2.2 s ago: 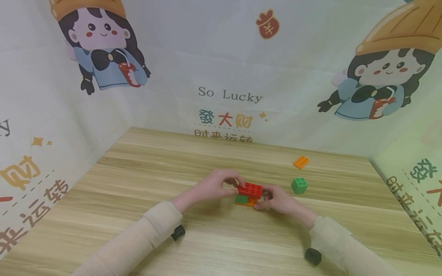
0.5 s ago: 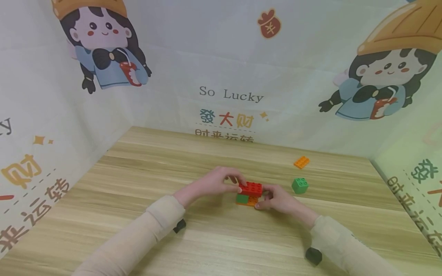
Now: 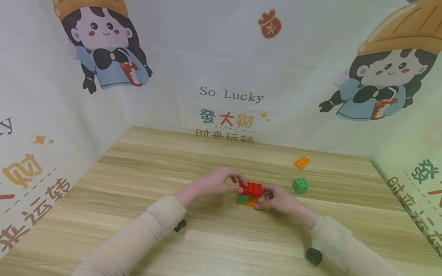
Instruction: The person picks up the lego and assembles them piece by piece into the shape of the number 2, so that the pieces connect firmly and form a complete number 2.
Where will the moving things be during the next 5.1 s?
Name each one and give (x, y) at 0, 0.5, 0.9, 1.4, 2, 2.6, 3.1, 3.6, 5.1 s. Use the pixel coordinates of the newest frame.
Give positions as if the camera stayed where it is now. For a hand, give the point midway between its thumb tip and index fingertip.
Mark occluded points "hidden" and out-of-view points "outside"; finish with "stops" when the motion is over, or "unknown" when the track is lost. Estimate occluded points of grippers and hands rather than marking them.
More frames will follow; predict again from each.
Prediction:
right hand: (247, 194) (247, 194) (246, 194) (247, 194) (247, 194) (247, 194) (247, 194) (249, 196) (283, 170)

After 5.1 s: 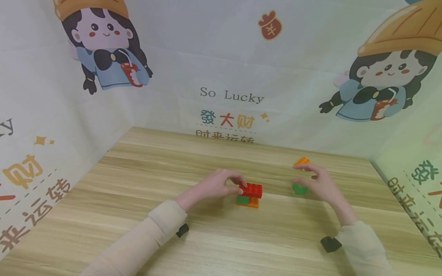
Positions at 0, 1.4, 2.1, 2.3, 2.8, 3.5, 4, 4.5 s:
green square lego brick: (300, 187) (300, 186) (301, 186) (299, 186) (294, 185) (281, 182) (275, 180) (270, 180)
right hand: (283, 170) (287, 179) (288, 180) (288, 180) (284, 178) (272, 176) (266, 175) (262, 176)

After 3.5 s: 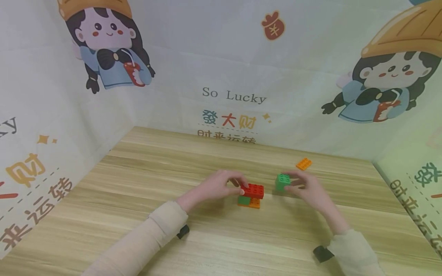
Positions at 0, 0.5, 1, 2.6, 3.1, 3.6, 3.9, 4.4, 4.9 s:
green square lego brick: (283, 182) (277, 180) (272, 181) (261, 184) stops
right hand: (274, 177) (268, 175) (263, 176) (253, 179) (256, 175) (255, 176) stops

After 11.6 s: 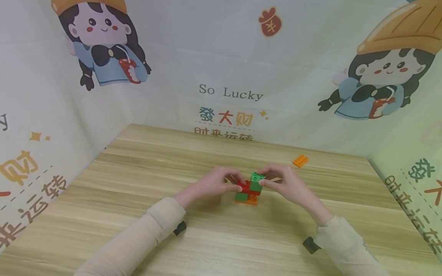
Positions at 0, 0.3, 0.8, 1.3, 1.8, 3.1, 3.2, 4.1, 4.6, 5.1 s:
flat orange lego plate: (300, 161) (300, 161) (300, 161) (300, 161) (300, 161) (299, 163) (299, 163) (294, 167) stops
right hand: (250, 176) (250, 176) (250, 176) (263, 163) (275, 156) (285, 162) (285, 162) (282, 167) stops

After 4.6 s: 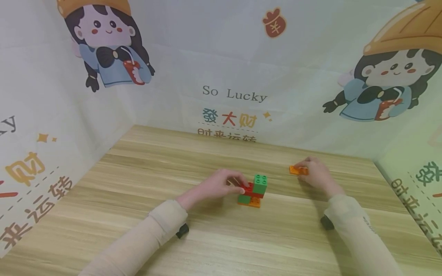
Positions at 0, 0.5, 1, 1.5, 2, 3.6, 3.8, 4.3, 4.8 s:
flat orange lego plate: (299, 170) (298, 171) (297, 171) (298, 173) (295, 172) (275, 161) (272, 161) (269, 161) (266, 160)
right hand: (286, 169) (287, 170) (287, 171) (287, 171) (286, 170) (271, 162) (270, 163) (267, 162) (264, 161)

